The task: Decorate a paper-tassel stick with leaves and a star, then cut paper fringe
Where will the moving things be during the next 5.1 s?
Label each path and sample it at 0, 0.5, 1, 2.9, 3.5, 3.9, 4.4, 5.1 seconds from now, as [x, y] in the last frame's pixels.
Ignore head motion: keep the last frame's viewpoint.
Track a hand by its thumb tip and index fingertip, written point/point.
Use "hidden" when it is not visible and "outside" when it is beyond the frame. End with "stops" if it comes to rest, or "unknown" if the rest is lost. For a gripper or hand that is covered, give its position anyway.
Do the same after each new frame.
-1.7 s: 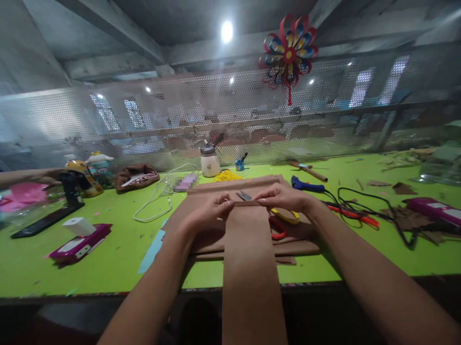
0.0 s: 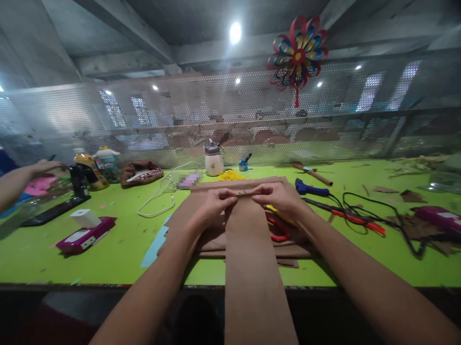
long brown paper strip: [252, 266] [251, 267] [253, 272] [269, 264] [253, 262] [244, 262] [241, 265] [244, 267]
left hand: [239, 200]/[238, 201] [237, 199]/[241, 201] [242, 207]/[236, 218] [246, 208]/[244, 213] [243, 202]/[247, 198] [239, 204]/[242, 197] [239, 201]/[236, 202] [244, 207]/[243, 204]
right hand: [254, 200]/[251, 196] [256, 200]/[251, 197] [254, 206]/[247, 205] [254, 201]/[252, 200] [250, 204]/[240, 196] [253, 200]/[235, 190] [250, 204]/[235, 198] [249, 203]/[256, 214]

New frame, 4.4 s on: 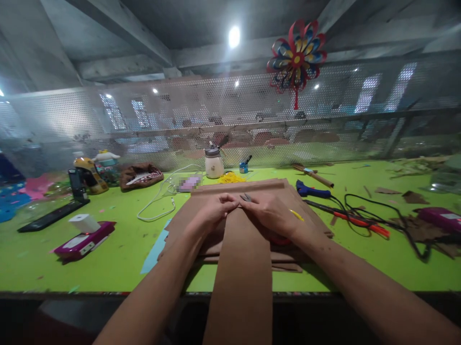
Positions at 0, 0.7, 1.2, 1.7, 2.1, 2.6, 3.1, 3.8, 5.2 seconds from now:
long brown paper strip: [243, 270] [247, 272] [257, 268] [258, 265] [257, 265] [258, 266] [256, 262] [261, 267] [263, 266]
left hand: [241, 204]/[237, 205] [246, 210]/[245, 207] [248, 209]/[249, 206] [248, 206]/[243, 218] [247, 205]/[245, 217] [246, 202]/[247, 208] [242, 198]/[242, 210] [246, 203]/[251, 203] [242, 200]/[233, 211]
right hand: [252, 207]/[236, 202] [251, 206]/[258, 217] [253, 206]/[250, 213] [253, 206]/[247, 208] [252, 205]/[248, 206] [253, 203]/[253, 205] [256, 198]/[256, 200] [251, 203]/[253, 207] [257, 195]/[261, 200]

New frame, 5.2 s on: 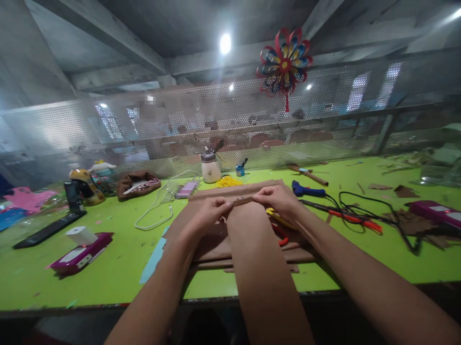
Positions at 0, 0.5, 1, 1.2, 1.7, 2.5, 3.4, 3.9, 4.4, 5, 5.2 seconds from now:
long brown paper strip: [261, 268] [258, 261] [241, 241] [249, 254] [250, 258] [263, 275] [257, 267] [257, 270] [263, 271] [264, 275] [255, 273]
left hand: [237, 204]/[230, 215] [231, 199]/[228, 210] [239, 207]/[242, 214] [236, 202]/[242, 210] [233, 212]/[236, 211] [244, 218]/[246, 225] [242, 211]/[250, 212] [245, 209]/[251, 211] [242, 214]/[244, 222] [241, 215]/[235, 226] [237, 214]/[232, 222]
right hand: [253, 199]/[257, 202] [261, 186]/[253, 187] [246, 200]/[244, 210] [241, 213]/[246, 223] [250, 207]/[242, 206] [249, 213]/[243, 213] [249, 210]/[247, 209] [247, 207]/[249, 214] [248, 213]/[250, 219] [252, 212]/[262, 218] [252, 212]/[259, 220]

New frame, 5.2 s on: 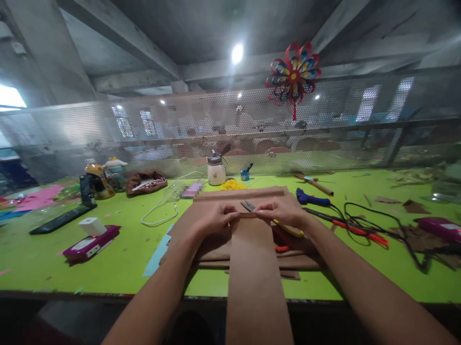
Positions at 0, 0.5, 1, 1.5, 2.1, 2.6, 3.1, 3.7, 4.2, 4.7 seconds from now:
long brown paper strip: [256, 276] [250, 276] [245, 272] [230, 261] [252, 276] [255, 276] [270, 279] [267, 277] [264, 280] [257, 277]
left hand: [240, 216]/[235, 224] [237, 211]/[233, 216] [238, 211]/[236, 212] [238, 204]/[243, 209] [241, 212]/[239, 212] [242, 212]/[244, 210] unknown
right hand: [256, 215]/[262, 224] [257, 210]/[263, 222] [256, 214]/[246, 202] [250, 209]/[249, 215] [254, 213]/[249, 208] [258, 210]/[251, 205] [257, 214]/[248, 212] [259, 217]/[247, 211] [253, 215]/[257, 221] [252, 216]/[258, 226]

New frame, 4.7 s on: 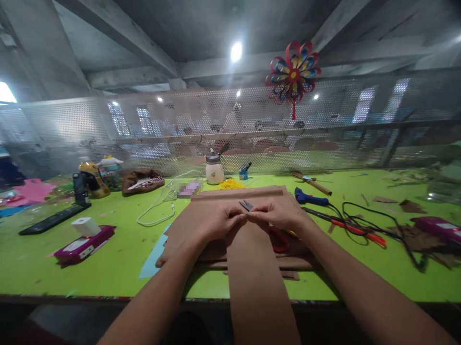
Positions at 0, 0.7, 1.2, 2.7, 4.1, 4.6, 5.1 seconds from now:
long brown paper strip: [256, 278] [250, 274] [246, 276] [246, 266] [261, 268] [248, 267] [249, 270]
left hand: [246, 217]/[246, 225] [239, 213]/[235, 226] [239, 213]/[234, 223] [236, 206]/[234, 211] [234, 198]/[244, 205] [238, 207]/[236, 210] [240, 209]/[239, 213]
right hand: [251, 216]/[257, 226] [254, 214]/[254, 223] [255, 210]/[266, 220] [254, 207]/[258, 216] [248, 211]/[249, 221] [253, 210]/[247, 205] [255, 212]/[247, 210]

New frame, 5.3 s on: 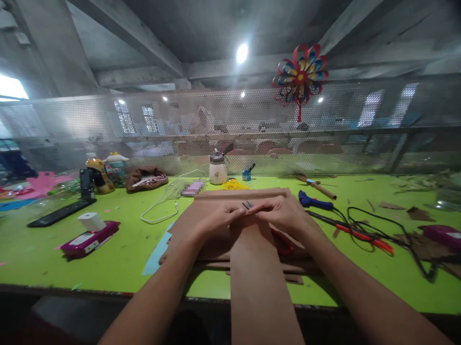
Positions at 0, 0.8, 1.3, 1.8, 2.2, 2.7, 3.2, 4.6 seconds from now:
long brown paper strip: [257, 274] [270, 280] [266, 280] [267, 283] [267, 282] [263, 282] [264, 279] [246, 279]
left hand: [246, 210]/[244, 222] [250, 218]/[248, 227] [251, 220]/[252, 227] [251, 219]/[255, 224] [247, 221]/[243, 232] [246, 223]/[249, 227] [240, 229]/[244, 231] [246, 219]/[241, 225]
right hand: [259, 216]/[249, 214] [254, 217]/[248, 216] [259, 217]/[251, 216] [253, 218]/[260, 226] [257, 217]/[264, 226] [257, 221]/[256, 227] [257, 218]/[255, 224] [253, 219]/[250, 226]

